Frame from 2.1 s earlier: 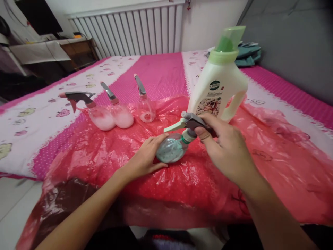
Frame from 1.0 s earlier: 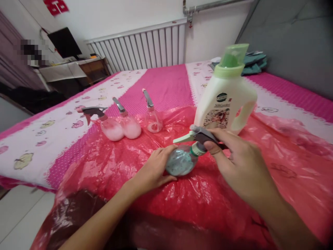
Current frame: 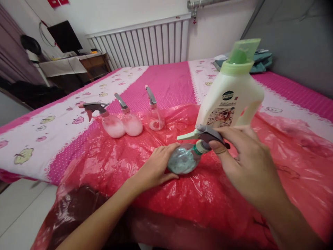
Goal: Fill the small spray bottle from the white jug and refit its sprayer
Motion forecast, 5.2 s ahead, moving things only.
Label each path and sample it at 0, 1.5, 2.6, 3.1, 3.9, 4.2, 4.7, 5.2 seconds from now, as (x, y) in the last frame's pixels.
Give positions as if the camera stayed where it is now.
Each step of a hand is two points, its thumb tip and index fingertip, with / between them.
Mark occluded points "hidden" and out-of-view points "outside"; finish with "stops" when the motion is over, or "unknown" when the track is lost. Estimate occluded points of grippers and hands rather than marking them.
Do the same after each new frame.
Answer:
clear green spray bottle: (184, 158) (184, 160) (182, 161) (183, 161) (179, 159) (180, 161) (183, 164) (184, 166)
grey and green trigger sprayer head: (208, 136) (208, 139) (208, 145) (208, 144) (221, 134) (227, 131) (215, 135) (219, 139)
left hand: (179, 178)/(181, 144) (182, 180)/(182, 146) (181, 180)/(180, 146) (184, 180)/(180, 148) (177, 178)/(174, 150) (179, 181)/(172, 149) (180, 187)/(177, 150) (179, 186)/(183, 152)
right hand: (209, 139)/(205, 140) (211, 141)/(206, 142) (204, 153)/(203, 146) (203, 152)/(199, 137) (213, 147)/(213, 133) (217, 144)/(215, 129) (210, 145)/(211, 132) (211, 143)/(213, 138)

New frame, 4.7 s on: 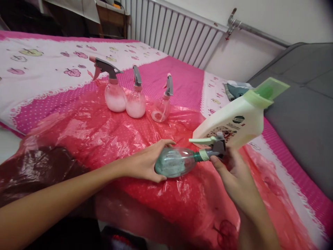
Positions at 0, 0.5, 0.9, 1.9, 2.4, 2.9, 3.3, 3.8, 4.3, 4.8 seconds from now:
grey and green trigger sprayer head: (216, 147) (220, 152) (226, 152) (228, 155) (244, 154) (234, 157) (229, 156) (225, 152) stops
left hand: (165, 181)/(176, 147) (164, 180)/(180, 151) (164, 180)/(181, 152) (164, 181)/(182, 152) (165, 179)/(180, 149) (165, 180)/(180, 151) (164, 182)/(182, 153) (165, 180)/(179, 151) stops
right hand: (210, 154)/(212, 144) (212, 153)/(212, 149) (219, 152)/(218, 152) (223, 151)/(220, 153) (236, 153)/(234, 154) (229, 158)/(228, 153) (227, 149)/(221, 152) (219, 148)/(218, 153) (222, 150)/(219, 153) (222, 151)/(221, 154)

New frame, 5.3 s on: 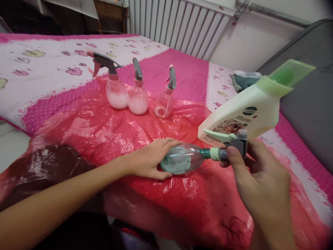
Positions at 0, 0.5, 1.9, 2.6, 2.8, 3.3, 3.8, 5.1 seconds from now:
grey and green trigger sprayer head: (234, 147) (233, 148) (238, 149) (242, 148) (243, 149) (244, 147) (242, 150) (230, 147)
right hand: (227, 146)/(228, 147) (226, 145)/(225, 145) (232, 143)/(230, 146) (238, 143)/(235, 145) (239, 143)/(234, 146) (239, 144)/(235, 146) (239, 146)/(235, 151) (228, 144)/(222, 142)

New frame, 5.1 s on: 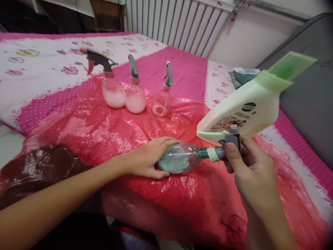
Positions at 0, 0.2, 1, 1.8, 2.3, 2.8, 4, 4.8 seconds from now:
grey and green trigger sprayer head: (228, 144) (228, 145) (238, 147) (233, 144) (237, 144) (230, 143) stops
right hand: (225, 141)/(220, 140) (225, 142)/(220, 140) (231, 148)/(230, 142) (228, 141)/(225, 139) (232, 143)/(230, 141) (225, 140)/(222, 138) stops

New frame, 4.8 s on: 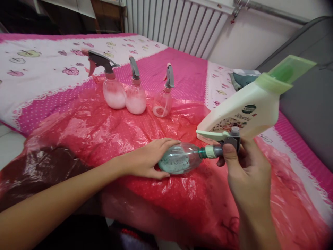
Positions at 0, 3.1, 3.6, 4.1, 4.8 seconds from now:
grey and green trigger sprayer head: (228, 144) (293, 164) (235, 152) (243, 149) (253, 145)
right hand: (224, 142)/(222, 138) (279, 157)/(283, 154) (230, 153)/(227, 145) unknown

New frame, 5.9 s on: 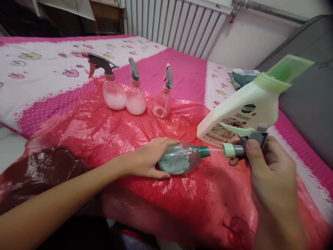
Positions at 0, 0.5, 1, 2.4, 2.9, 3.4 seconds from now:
grey and green trigger sprayer head: (251, 143) (235, 147) (231, 145) (243, 145) (242, 145) (229, 143)
right hand: (245, 138)/(241, 142) (229, 146)/(227, 144) (224, 145)/(224, 143) (237, 145)/(236, 144) (238, 143)/(235, 143) (225, 143)/(223, 140)

